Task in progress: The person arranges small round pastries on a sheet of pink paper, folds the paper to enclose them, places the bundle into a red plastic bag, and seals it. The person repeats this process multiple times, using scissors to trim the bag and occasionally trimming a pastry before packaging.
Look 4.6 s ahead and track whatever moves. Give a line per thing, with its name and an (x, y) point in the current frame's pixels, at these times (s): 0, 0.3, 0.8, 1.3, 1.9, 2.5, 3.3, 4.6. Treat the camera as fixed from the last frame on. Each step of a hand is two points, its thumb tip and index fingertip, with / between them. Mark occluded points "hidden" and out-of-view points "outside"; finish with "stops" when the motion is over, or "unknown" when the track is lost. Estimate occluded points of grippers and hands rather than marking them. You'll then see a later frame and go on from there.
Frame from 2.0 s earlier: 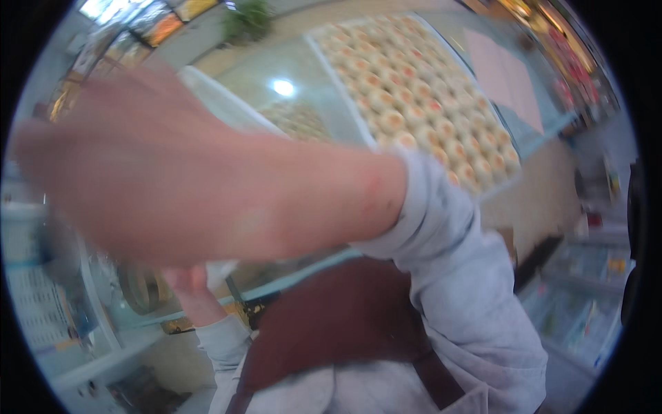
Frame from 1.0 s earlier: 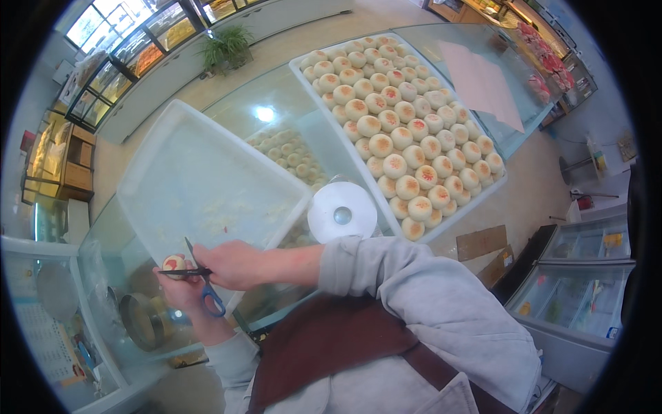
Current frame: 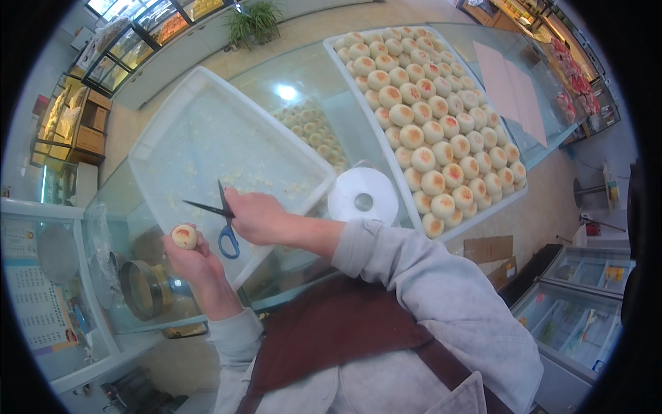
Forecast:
blue-handled scissors: (227, 216) (220, 236) (223, 239) (222, 238) (225, 221) (227, 224) (409, 179) (563, 211)
round pastry with red stamp: (184, 237) (188, 232) (189, 233) (191, 233) (192, 233) (193, 232) (201, 244) (534, 184)
left hand: (161, 238)/(184, 226) (164, 231)/(186, 222) (168, 233)/(187, 224) (172, 232)/(185, 223) (176, 228)/(191, 220) (173, 231)/(187, 220) (190, 234)/(195, 221) (538, 181)/(535, 178)
right hand: (233, 220)/(232, 206) (228, 239)/(227, 224) (232, 240)/(230, 227) (233, 240)/(231, 226) (239, 220)/(236, 209) (240, 219)/(240, 210) (366, 159)/(352, 138) (547, 207)/(544, 198)

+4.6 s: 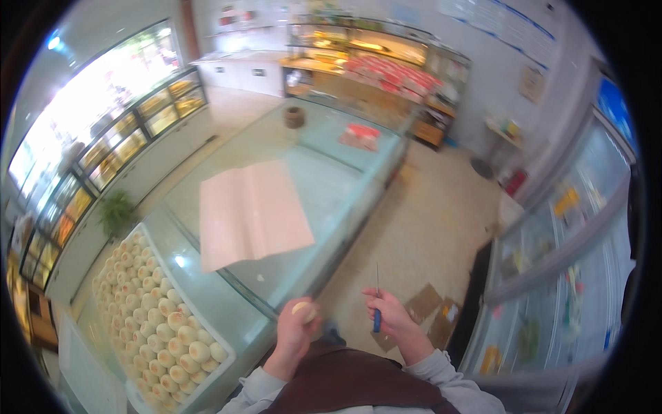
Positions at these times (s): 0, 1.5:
blue-handled scissors: (378, 305) (340, 160)
round pastry with red stamp: (304, 312) (282, 215)
left hand: (305, 305)/(307, 300) (283, 230)/(287, 232)
right hand: (366, 304)/(361, 292) (288, 224)/(274, 209)

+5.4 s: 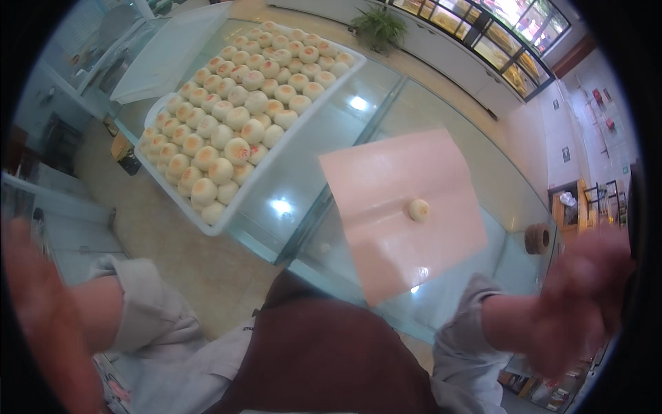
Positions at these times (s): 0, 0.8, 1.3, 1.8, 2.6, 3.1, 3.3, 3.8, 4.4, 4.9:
small round pastry: hidden (236, 152) (237, 152) (304, 150) (430, 242) (410, 228) stops
small round pastry: hidden hidden (195, 143) (198, 142) (396, 200) stops
small round pastry: (220, 171) (221, 170) (221, 170) (209, 163) (385, 224) (390, 221) stops
small round pastry: hidden hidden hidden hidden hidden hidden hidden (250, 141) (430, 242) (421, 238)
left hand: (36, 294)/(41, 234) (230, 188)/(221, 165) (227, 188)/(219, 161) (213, 185)/(203, 152) (372, 231)/(391, 216) (379, 229)/(404, 204) (364, 230)/(374, 193) (356, 235)/(359, 209) (348, 234)/(353, 207) (346, 232)/(351, 205)
right hand: (568, 231)/(565, 234) (245, 160)/(243, 141) (251, 167)/(244, 140) (313, 170)/(318, 141) (424, 249)/(434, 237) (403, 240)/(423, 230) (381, 227)/(395, 204) (250, 136)/(249, 111) (421, 253)/(442, 239) (427, 275)/(449, 256)

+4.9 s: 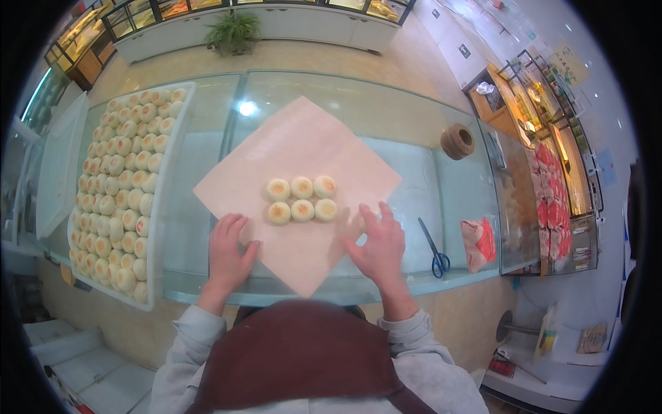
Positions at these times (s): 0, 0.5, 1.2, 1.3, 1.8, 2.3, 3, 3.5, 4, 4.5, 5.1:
small round pastry: hidden hidden (111, 274) (111, 274) (114, 272) (117, 270) (233, 213) (246, 204) (245, 205) (301, 182) (303, 180)
small round pastry: (126, 279) (126, 279) (126, 279) (126, 279) (134, 277) (133, 279) (244, 236) (252, 230) (251, 228) (299, 209) (300, 207)
small round pastry: hidden hidden hidden hidden hidden hidden (376, 178) (371, 192) (370, 193) (319, 183) (321, 182)
small round pastry: hidden hidden (112, 230) (112, 230) (115, 228) (121, 224) (374, 223) (374, 223) (370, 215) (322, 207) (323, 207)
left hand: (254, 245)/(244, 219) (274, 225)/(282, 203) (204, 255)/(176, 225) (142, 284)/(113, 268) (147, 287)/(131, 269) (147, 287)/(130, 270) (248, 254)/(243, 226) (248, 246)/(255, 215) (248, 244)/(256, 216) (290, 219)/(306, 196) (297, 217)/(309, 196)
right hand: (352, 240)/(363, 211) (335, 217)/(321, 198) (315, 219)/(301, 182) (264, 227)/(239, 195) (119, 234)/(107, 211) (130, 231)/(122, 212) (379, 189)/(377, 167) (376, 232)/(363, 200) (375, 227)/(366, 204) (330, 217)/(313, 194) (332, 218)/(315, 195)

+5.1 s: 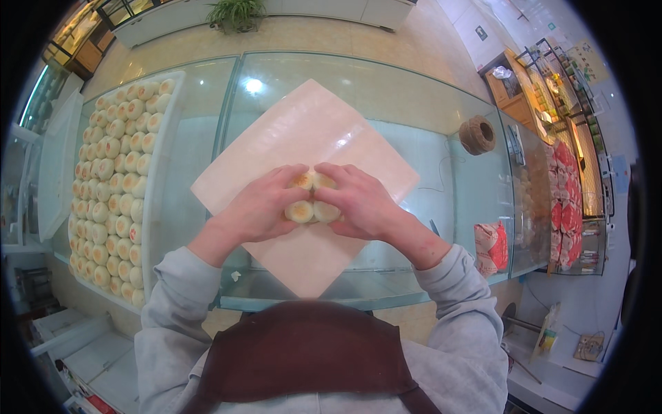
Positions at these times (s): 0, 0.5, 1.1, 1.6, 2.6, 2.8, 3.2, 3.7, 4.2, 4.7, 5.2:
pink wrapping paper sheet: (306, 187) (306, 187) (306, 187) (306, 187) (309, 193) (308, 182) (307, 165) (308, 165) (307, 170) (315, 175) (304, 168)
left hand: (297, 220)/(310, 197) (279, 273)/(288, 247) (286, 256)/(297, 251) (284, 285)/(298, 261) (300, 285)/(299, 275) (294, 229)/(288, 218) (296, 178)/(288, 177) (296, 177)/(292, 172) (319, 210)/(322, 183) (334, 212)/(322, 189) (328, 195)/(319, 185)
right hand: (336, 220)/(318, 196) (363, 243)/(366, 219) (330, 274)/(327, 266) (328, 262)/(328, 261) (323, 283)/(325, 277) (322, 232)/(327, 228) (318, 179)/(328, 179) (318, 177)/(324, 172) (351, 172)/(365, 146) (345, 205)/(354, 200) (331, 208)/(333, 184)

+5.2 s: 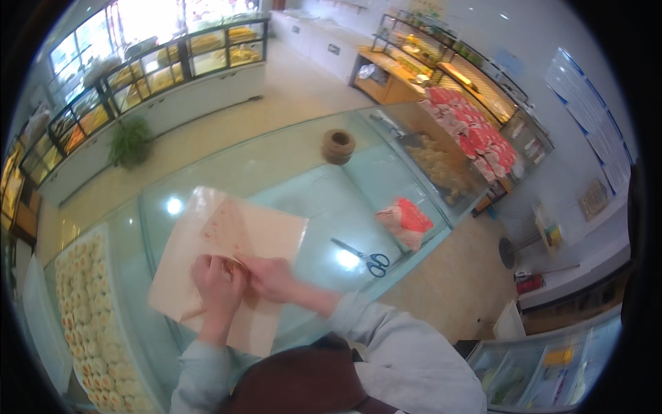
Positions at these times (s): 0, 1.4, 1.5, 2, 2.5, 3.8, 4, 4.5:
left hand: (237, 267)/(226, 263) (207, 299)/(200, 310) (200, 291)/(197, 302) (201, 283)/(207, 284) (225, 287)/(215, 262) (233, 242)/(233, 213) (224, 227)/(222, 206) (213, 245)/(207, 248)
right hand: (249, 275)/(241, 257) (217, 295)/(210, 263) (217, 295)/(209, 263) (219, 297)/(210, 266) (227, 296)/(218, 283) (225, 280)/(213, 254) (220, 261)/(220, 255) (216, 235)/(222, 237)

